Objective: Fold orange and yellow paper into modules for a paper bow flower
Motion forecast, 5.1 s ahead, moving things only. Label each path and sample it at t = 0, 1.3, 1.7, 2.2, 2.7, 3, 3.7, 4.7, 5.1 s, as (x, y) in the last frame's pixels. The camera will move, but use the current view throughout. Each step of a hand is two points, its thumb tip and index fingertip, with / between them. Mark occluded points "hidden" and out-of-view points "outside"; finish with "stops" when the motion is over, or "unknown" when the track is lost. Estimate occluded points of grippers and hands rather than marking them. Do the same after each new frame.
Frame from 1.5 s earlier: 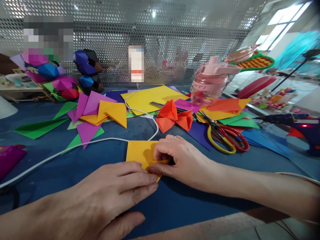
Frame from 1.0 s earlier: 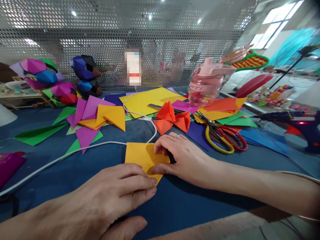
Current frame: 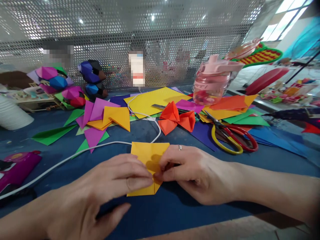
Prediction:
left hand: (124, 194)/(153, 183) (150, 167)/(146, 173) (150, 167)/(146, 171) (153, 169)/(145, 160) (153, 167)/(145, 160) (146, 162)/(137, 156) (134, 158)/(139, 160) (149, 199)/(147, 185) (140, 180)/(138, 166)
right hand: (175, 176)/(158, 185) (177, 191)/(158, 200) (177, 194)/(159, 201) (182, 189)/(157, 196) (174, 199)/(152, 195) (175, 201)/(152, 197) (173, 203)/(152, 198) (172, 206)/(155, 199) (175, 190)/(157, 194)

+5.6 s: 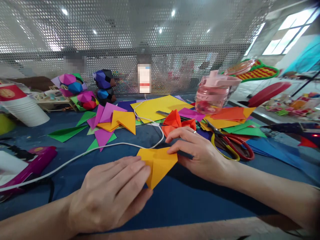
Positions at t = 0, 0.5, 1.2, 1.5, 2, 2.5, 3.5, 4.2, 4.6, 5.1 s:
golden yellow folded paper: (155, 165) (160, 174) (161, 172) (161, 172) (161, 171) (162, 171) (169, 170) (170, 188) (171, 188) (165, 185)
left hand: (144, 188)/(151, 173) (144, 191)/(154, 187) (146, 199)/(157, 195) (146, 198)/(157, 195) (159, 205)/(164, 192) (163, 212)/(165, 191) (148, 211)/(165, 191) (153, 201)/(160, 185) (167, 226)/(169, 209) (172, 222)/(179, 209)
right hand: (174, 150)/(169, 155) (169, 188)/(170, 190) (166, 174)/(176, 182) (168, 176)/(179, 181) (168, 177)/(179, 179) (164, 181)/(172, 169) (190, 175)/(175, 158) (189, 210)/(184, 208) (192, 192)/(179, 199) (174, 189)/(179, 184)

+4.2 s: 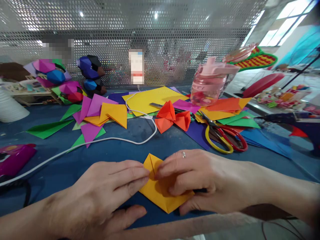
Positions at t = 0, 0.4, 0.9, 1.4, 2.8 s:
golden yellow folded paper: (160, 185) (161, 184) (155, 181) (154, 182) (156, 179)
left hand: (141, 201)/(149, 182) (153, 230)/(158, 207) (160, 223)/(169, 207) (161, 235)/(168, 218) (151, 224)/(170, 211)
right hand: (179, 208)/(174, 206) (183, 187)/(169, 197) (165, 185)/(170, 180) (157, 177)/(163, 179) (167, 177)/(162, 159)

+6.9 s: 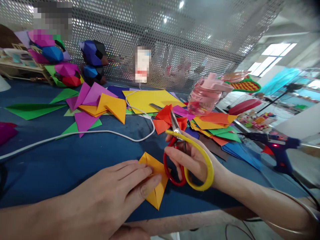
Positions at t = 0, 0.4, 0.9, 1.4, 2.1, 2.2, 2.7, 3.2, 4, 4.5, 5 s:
scissors with yellow and red handles: (183, 151) (167, 139) (170, 142) (175, 143) (167, 135) (166, 138) (148, 144) (162, 136) (154, 154) (163, 151) (158, 145)
left hand: (148, 226)/(160, 181) (152, 230)/(157, 183) (141, 220)/(159, 181) (156, 225)/(160, 183) (146, 214)/(155, 190) (149, 212)/(153, 193) (145, 222)/(148, 202) (140, 218)/(146, 202) (140, 229)/(163, 227) (140, 202)/(146, 189) (147, 203)/(144, 186)
right hand: (164, 149)/(166, 144) (155, 136)/(156, 133) (159, 138)/(160, 136) (161, 149)/(162, 141) (153, 136)/(156, 133) (154, 126)/(155, 133) (135, 136)/(135, 137) (150, 131)/(149, 132) (145, 159)/(143, 150) (156, 151)/(154, 148) (149, 151)/(149, 143)

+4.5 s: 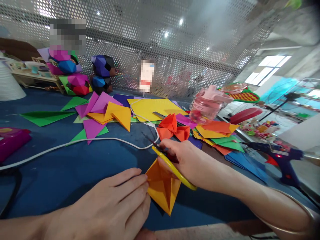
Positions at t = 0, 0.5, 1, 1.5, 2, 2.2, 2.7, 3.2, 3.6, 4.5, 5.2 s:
golden yellow folded paper: (163, 185) (162, 186) (160, 187) (160, 189) (161, 189) (161, 189) (161, 188) (161, 188) (162, 188) (163, 188) (157, 173)
scissors with yellow and red handles: (169, 160) (163, 154) (166, 151) (155, 148) (158, 145) (162, 142) (162, 144) (155, 149) (167, 144) (223, 153) (232, 160)
left hand: (149, 211)/(152, 198) (155, 212)/(151, 195) (157, 219)/(159, 195) (152, 209)/(156, 201) (155, 222)/(155, 198) (154, 226)/(155, 200) (151, 222)/(156, 199) (152, 226)/(153, 204) (142, 218)/(155, 201) (154, 185)/(159, 165) (144, 164)/(159, 148)
right hand: (162, 159)/(160, 156) (155, 159)/(155, 152) (156, 152)/(160, 149) (141, 138)/(141, 146) (143, 140)/(147, 146) (149, 137)/(152, 144) (150, 138)/(154, 144) (137, 145)/(144, 150) (152, 138)/(157, 144) (216, 153)/(216, 144) (164, 155)/(151, 149)

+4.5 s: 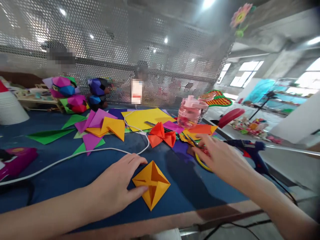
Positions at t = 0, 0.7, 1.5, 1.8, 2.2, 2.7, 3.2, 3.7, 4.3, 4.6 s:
golden yellow folded paper: (151, 184) (147, 173) (134, 142) (136, 147) (133, 147) (131, 149) (138, 137) (141, 138) (145, 142) (143, 142)
scissors with yellow and red handles: (200, 151) (207, 155) stops
left hand: (144, 182)/(148, 165) (134, 166)/(146, 151) (134, 144)/(132, 134) (130, 137)/(131, 138) (128, 134)/(130, 137) (128, 133)/(130, 136) (133, 144)/(134, 142) (131, 140)/(131, 139) (131, 152)/(136, 148) (130, 152)/(143, 141)
right hand: (194, 151)/(195, 144) (153, 158)/(142, 154) (140, 138)/(137, 141) (136, 147)/(137, 153) (136, 149)/(138, 154) (135, 153)/(139, 158) (142, 142)/(139, 146) (141, 144)/(139, 144) (141, 149)/(139, 147) (142, 149)/(139, 147)

